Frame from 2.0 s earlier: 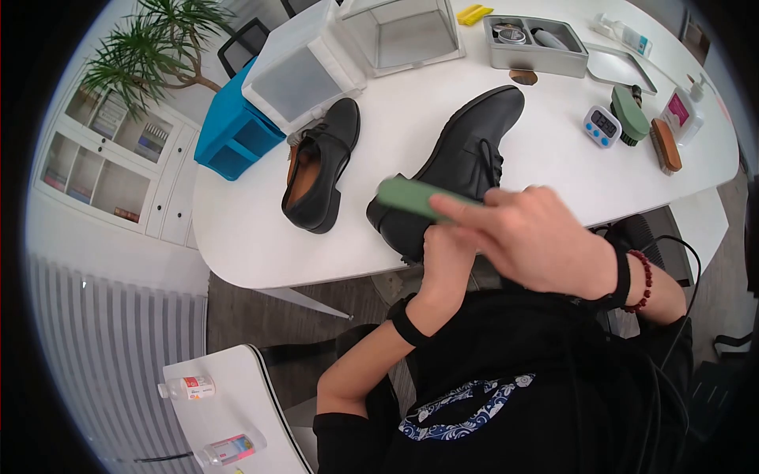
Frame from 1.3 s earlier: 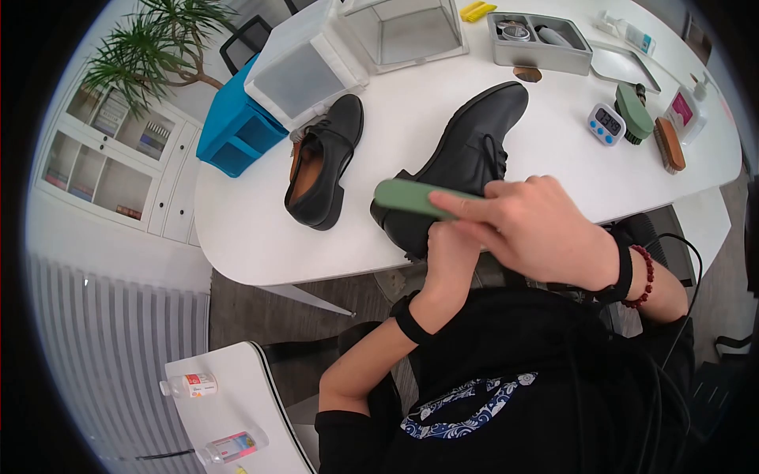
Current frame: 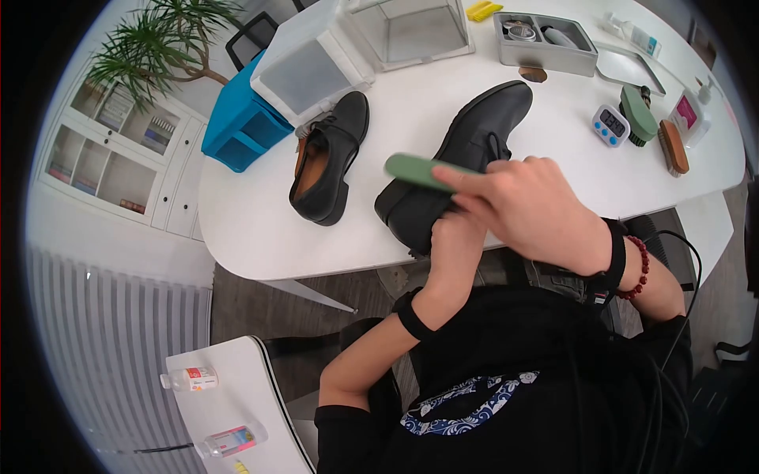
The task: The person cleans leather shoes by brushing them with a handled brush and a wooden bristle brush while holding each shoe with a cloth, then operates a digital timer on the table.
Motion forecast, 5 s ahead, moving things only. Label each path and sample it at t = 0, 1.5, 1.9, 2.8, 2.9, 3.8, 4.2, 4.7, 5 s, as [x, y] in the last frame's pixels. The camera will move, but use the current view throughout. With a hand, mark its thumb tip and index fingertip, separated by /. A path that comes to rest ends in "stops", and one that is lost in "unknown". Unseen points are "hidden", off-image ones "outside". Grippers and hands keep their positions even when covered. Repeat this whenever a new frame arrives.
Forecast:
green long-handled brush: [441, 177] [501, 112] [496, 113] [505, 100] [522, 86] [508, 75] [514, 82] [511, 94] [506, 88]
black leather lace-up shoe: [465, 152] [451, 152] [448, 148] [447, 135] [447, 133] [440, 142] stops
left hand: [452, 221]/[456, 224] [431, 207]/[434, 204] [423, 204]/[426, 200] unknown
right hand: [467, 205]/[444, 173] [530, 136]/[516, 116] [524, 136]/[509, 118] [528, 113]/[514, 95] [543, 97]/[530, 79] [544, 63]/[507, 97] [561, 73]/[513, 107] [563, 78]/[531, 132] [533, 94]/[536, 114]

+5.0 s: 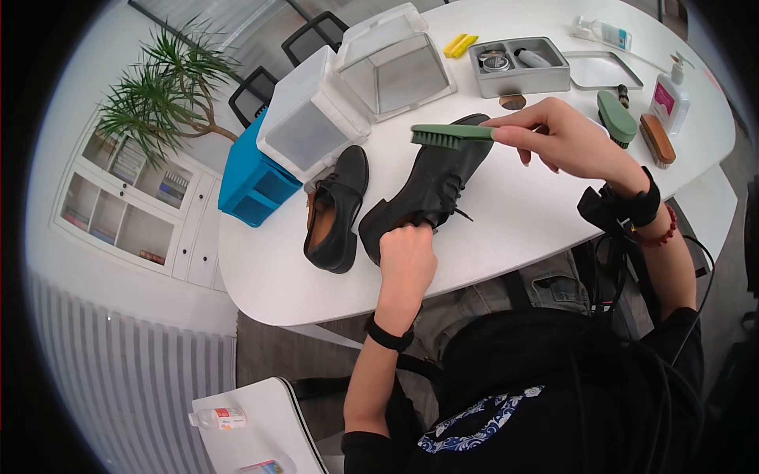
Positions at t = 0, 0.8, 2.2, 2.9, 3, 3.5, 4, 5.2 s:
green long-handled brush: [472, 134] [454, 186] [447, 171] [442, 178] [456, 153] [449, 169] [459, 160] [461, 151]
black leather lace-up shoe: [427, 190] [421, 202] [411, 185] [413, 195] [414, 189] [415, 187] [413, 178] [412, 187]
left hand: [417, 242]/[420, 240] [416, 246]/[418, 245] [408, 233]/[411, 225] [420, 233]/[421, 231] [421, 230]/[421, 230] [411, 237]/[413, 231] [401, 235]/[407, 225] [424, 232]/[423, 237]
right hand: [495, 135]/[504, 150] [479, 201]/[457, 179] [471, 192]/[455, 170] [468, 194]/[453, 173] [478, 174]/[465, 154] [473, 190]/[456, 166] [481, 177]/[467, 157] [480, 169]/[469, 148]

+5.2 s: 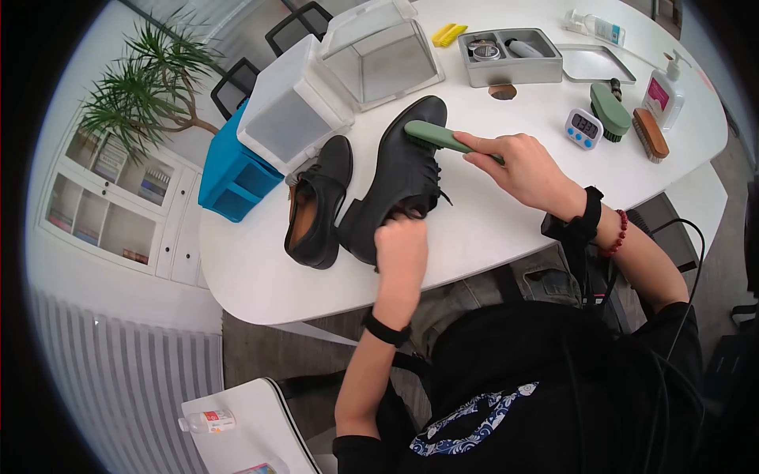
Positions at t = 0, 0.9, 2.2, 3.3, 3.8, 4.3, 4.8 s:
green long-handled brush: [452, 140] [446, 166] [431, 179] [373, 249] [390, 211] [409, 185] [428, 162]
black leather lace-up shoe: [398, 178] [396, 190] [391, 192] [410, 177] [415, 174] [412, 191] [416, 185]
grey cloth with zigzag edges: hidden [385, 274] [388, 272] [394, 267] [392, 263] [397, 256] [399, 244]
left hand: [411, 224]/[410, 230] [411, 227]/[406, 230] [410, 224]/[408, 228] [414, 220]/[418, 220] [425, 220]/[421, 219] [420, 222]/[421, 220] [430, 228]/[427, 226]
right hand: [472, 159]/[460, 136] [472, 148]/[476, 181] [461, 198]/[439, 174] [399, 265]/[373, 244] [420, 228]/[396, 202] [434, 203]/[417, 182] [449, 171]/[437, 151]

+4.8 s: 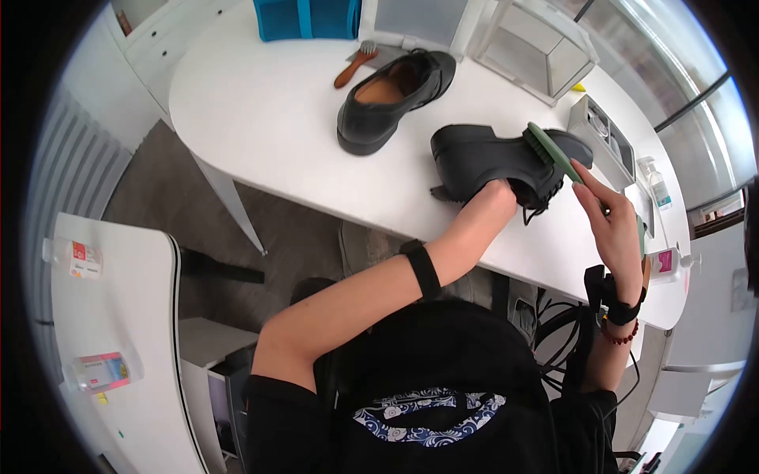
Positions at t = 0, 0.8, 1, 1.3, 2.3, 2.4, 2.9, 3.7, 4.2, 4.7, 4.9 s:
green long-handled brush: [566, 166] [527, 180] [514, 179] [530, 182] [548, 176] [576, 184] [518, 169] [580, 183] [589, 184] [556, 184] [590, 181]
black leather lace-up shoe: [508, 162] [527, 168] [518, 166] [503, 166] [507, 163] [516, 166] [499, 164] [509, 167] [513, 169] [529, 162] [515, 166]
left hand: [486, 204]/[483, 199] [503, 199]/[501, 204] [494, 202]/[487, 202] [488, 201]/[487, 196] [498, 202]/[497, 200] [486, 201]/[485, 192] [491, 200]/[492, 190] [486, 198]/[485, 195] [487, 195]/[485, 193] [491, 195]/[489, 194] [493, 197]/[485, 192]
right hand: [579, 189]/[576, 166] [539, 219]/[539, 181] [537, 218]/[534, 179] [548, 219]/[548, 184] [562, 211]/[562, 179] [586, 213]/[586, 185] [540, 202]/[538, 167] [587, 213]/[587, 186] [596, 211]/[594, 183] [573, 213]/[568, 189] [598, 206]/[592, 184]

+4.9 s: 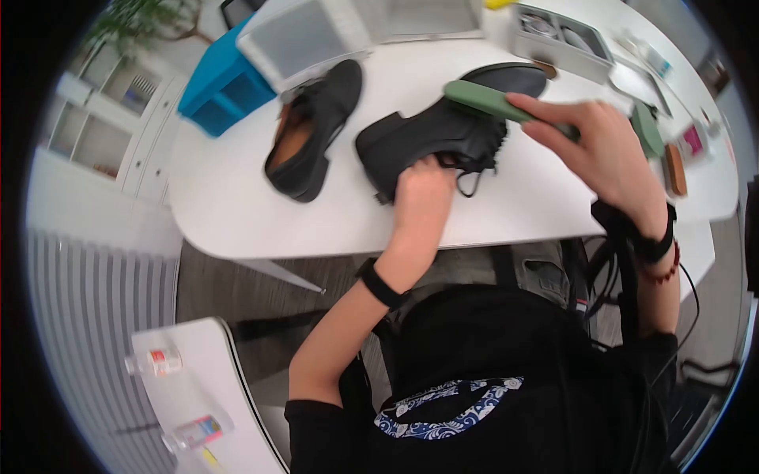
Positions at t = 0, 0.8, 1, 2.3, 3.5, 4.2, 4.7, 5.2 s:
green long-handled brush: [506, 107] [473, 113] [426, 167] [442, 141] [508, 98] [506, 94] [508, 96] [512, 98]
black leather lace-up shoe: [448, 130] [441, 131] [455, 122] [456, 114] [462, 143] stops
grey cloth with zigzag edges: [383, 198] [385, 198] [384, 200] [384, 198] [406, 171] stops
left hand: [442, 173]/[433, 172] [438, 173]/[435, 172] [448, 174]/[446, 170] [438, 176]/[435, 174] [314, 182]/outside [276, 172]/[277, 19] [295, 313]/[268, 80] outside
right hand: [530, 131]/[514, 107] [500, 144]/[485, 114] [465, 190]/[445, 158] [480, 166]/[462, 133] [533, 117]/[520, 92] [529, 117]/[517, 92] [531, 117]/[519, 90] [535, 118]/[525, 96]

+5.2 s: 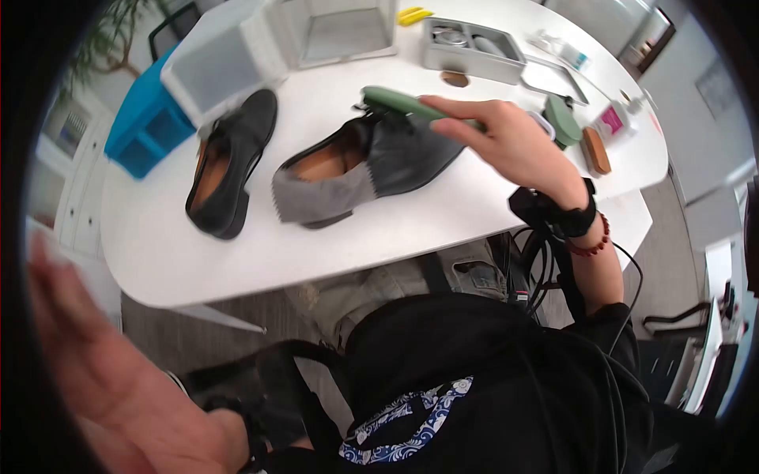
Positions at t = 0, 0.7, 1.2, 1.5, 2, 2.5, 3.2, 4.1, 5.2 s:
green long-handled brush: [419, 110] [417, 108] [417, 109] [417, 109] [417, 109] [461, 87] [431, 111] [475, 100] [449, 101]
black leather lace-up shoe: [377, 160] [377, 160] [377, 160] [377, 160] [377, 160] [376, 157] [375, 153] [372, 149] [366, 147]
grey cloth with zigzag edges: [323, 197] [323, 197] [323, 197] [323, 197] [323, 197] [360, 181] [284, 198] stops
left hand: outside outside/[471, 447] outside/[443, 459] [338, 463]/[387, 386] [356, 153]/[340, 153] [354, 184]/[336, 189] [343, 182]/[342, 184] [352, 174]/[336, 179] [350, 171]/[333, 176]
right hand: [443, 126]/[432, 106] [439, 125]/[430, 106] [440, 125]/[429, 104] [440, 126]/[429, 105] [442, 126]/[431, 102] [485, 105]/[470, 84] [451, 125]/[443, 107] [483, 109]/[480, 97] [463, 112]/[460, 96]

